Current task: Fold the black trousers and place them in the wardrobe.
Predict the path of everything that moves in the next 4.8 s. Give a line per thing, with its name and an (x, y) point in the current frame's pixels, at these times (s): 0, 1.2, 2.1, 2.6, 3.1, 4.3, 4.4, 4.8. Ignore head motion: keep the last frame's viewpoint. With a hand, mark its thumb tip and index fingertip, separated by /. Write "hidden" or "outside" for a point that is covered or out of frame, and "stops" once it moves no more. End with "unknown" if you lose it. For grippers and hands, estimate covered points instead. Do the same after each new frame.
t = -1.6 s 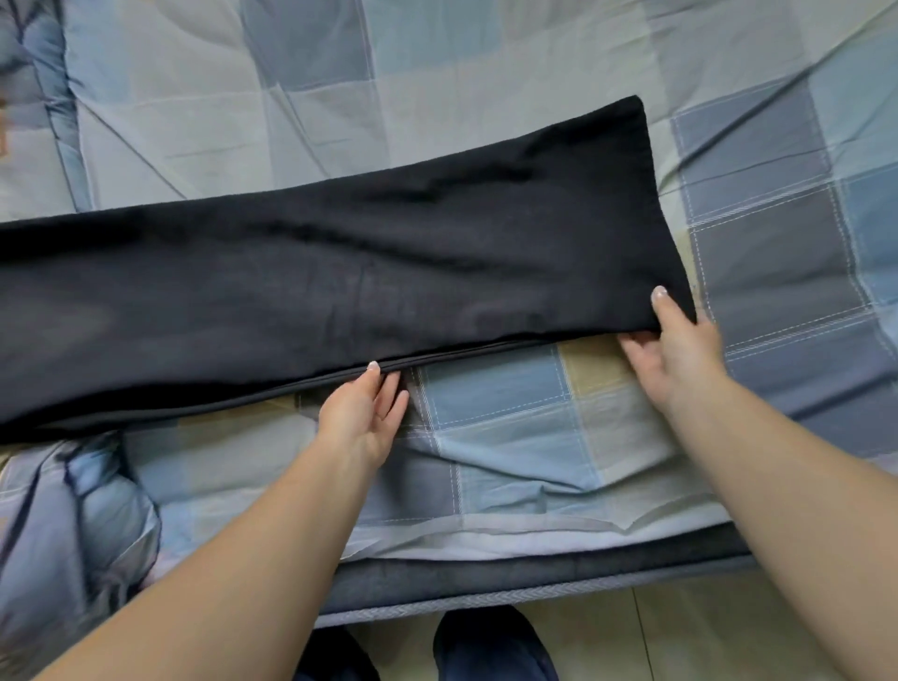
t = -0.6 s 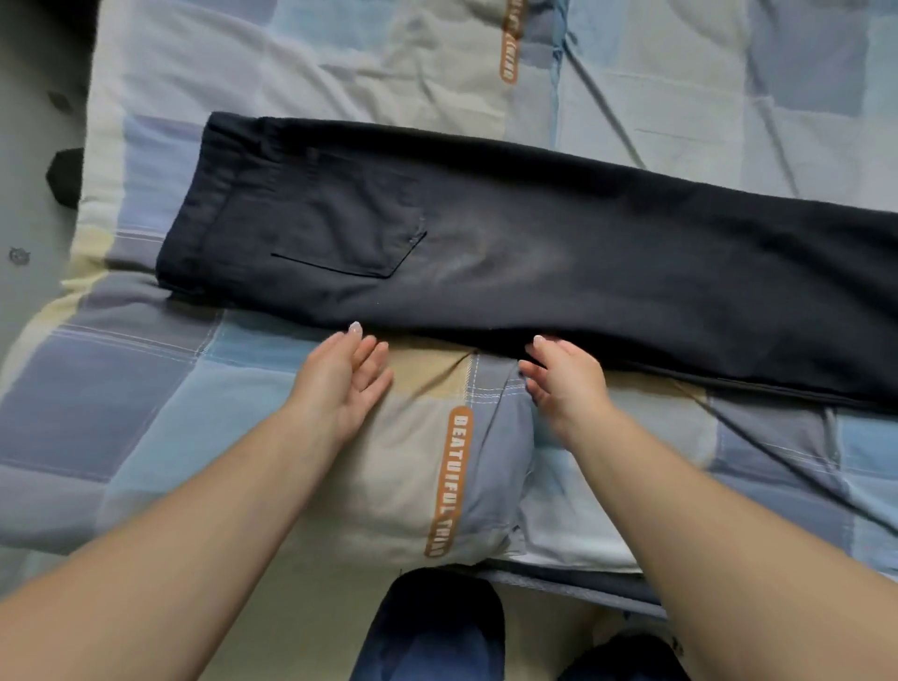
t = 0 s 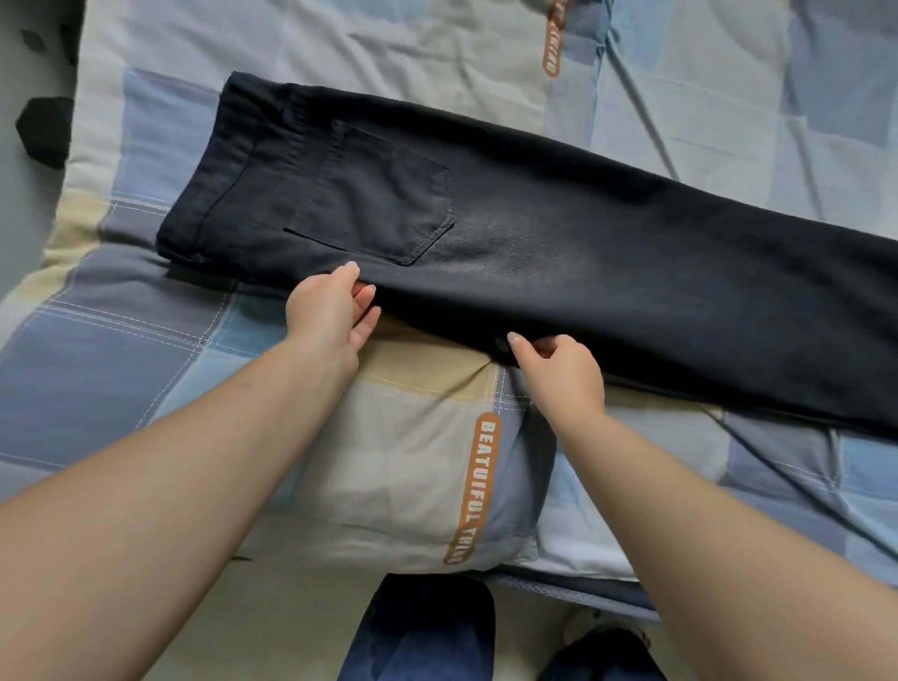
black trousers: (589, 270) (601, 278) (569, 278) (587, 248) (647, 273) (710, 332) (748, 323) (755, 336)
left hand: (352, 266)/(355, 267) (327, 265)/(315, 275) (232, 217)/(245, 230) (370, 124)/(363, 45) outside outside outside (788, 387)/(760, 323)
right hand: (513, 329)/(533, 344) (520, 380)/(518, 408) (436, 212)/(478, 197) (519, 158)/(510, 184) outside outside outside (869, 439)/(895, 386)

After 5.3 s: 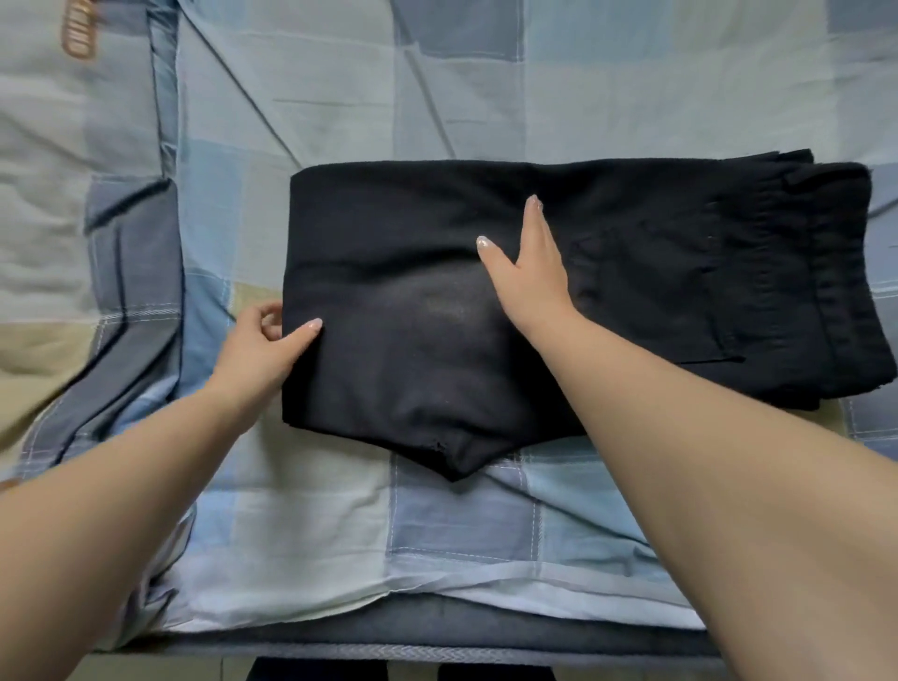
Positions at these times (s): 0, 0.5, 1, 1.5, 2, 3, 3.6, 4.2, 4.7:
black trousers: (575, 288) (561, 294) (850, 304) (745, 281) (731, 293) (588, 507) (573, 499) (567, 463) (582, 487)
left hand: (316, 317)/(295, 307) (395, 297)/(426, 251) outside outside/(829, 265) (628, 338)/(608, 346) (541, 374)/(504, 360) (502, 312)/(479, 351) (462, 465)/(443, 474) (491, 453)/(474, 444)
right hand: (481, 240)/(529, 196) (526, 372)/(554, 328) unknown

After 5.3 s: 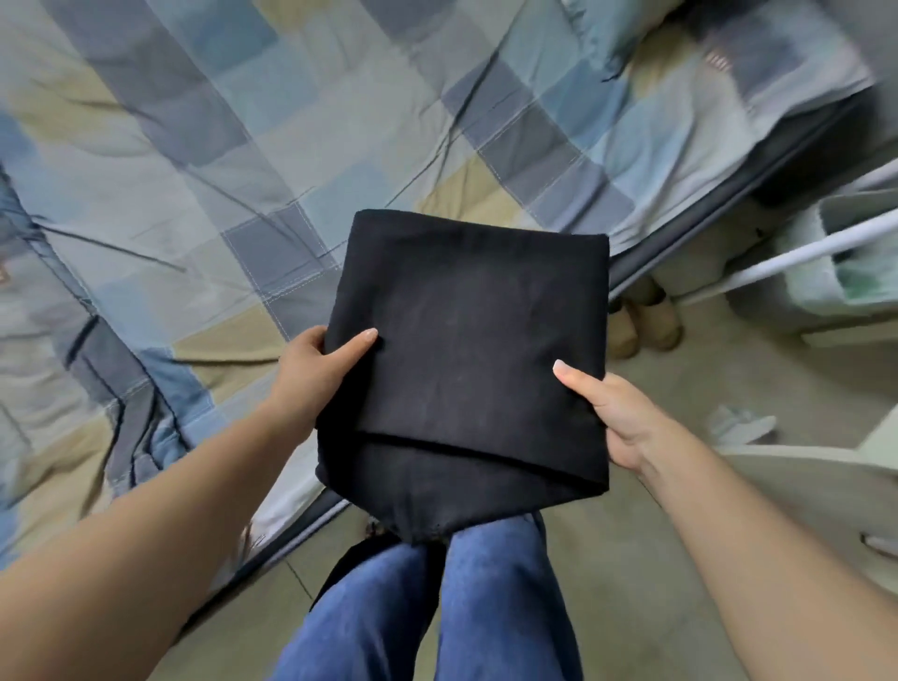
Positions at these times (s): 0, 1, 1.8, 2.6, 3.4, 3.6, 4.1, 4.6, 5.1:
black trousers: (470, 365) outside outside outside outside outside outside outside outside

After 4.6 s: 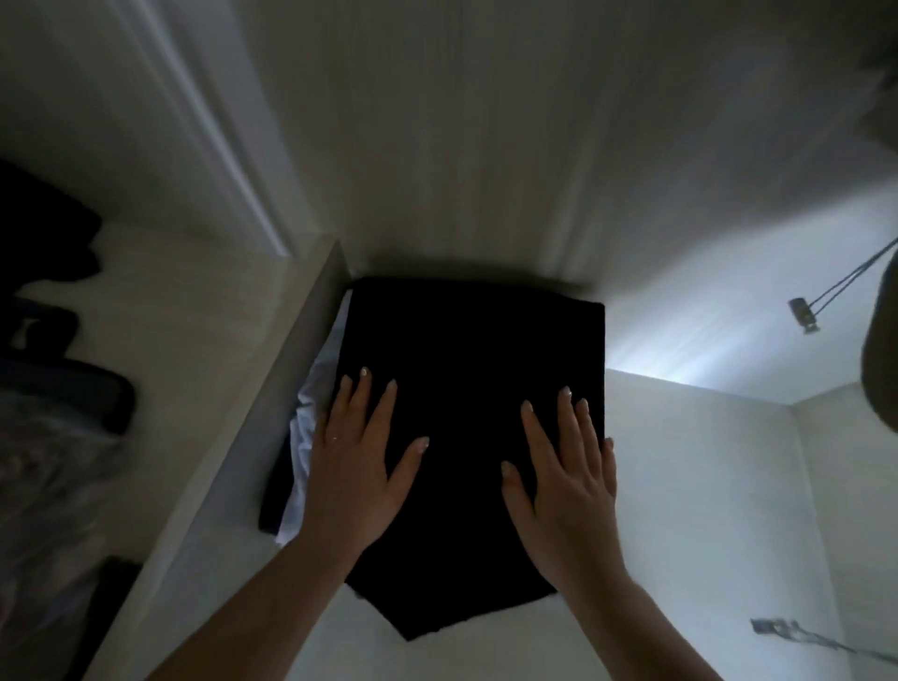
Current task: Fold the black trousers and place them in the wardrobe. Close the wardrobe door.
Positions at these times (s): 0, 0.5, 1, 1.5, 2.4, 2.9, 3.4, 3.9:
black trousers: (463, 442) (467, 422) (436, 275) (436, 275) (436, 275) (436, 275) (436, 275) hidden
left hand: (421, 430)/(392, 381) (433, 432)/(400, 379) (272, 641)/(292, 669) unknown
right hand: (508, 464)/(525, 401) (503, 441)/(523, 386) (519, 646)/(470, 635) unknown

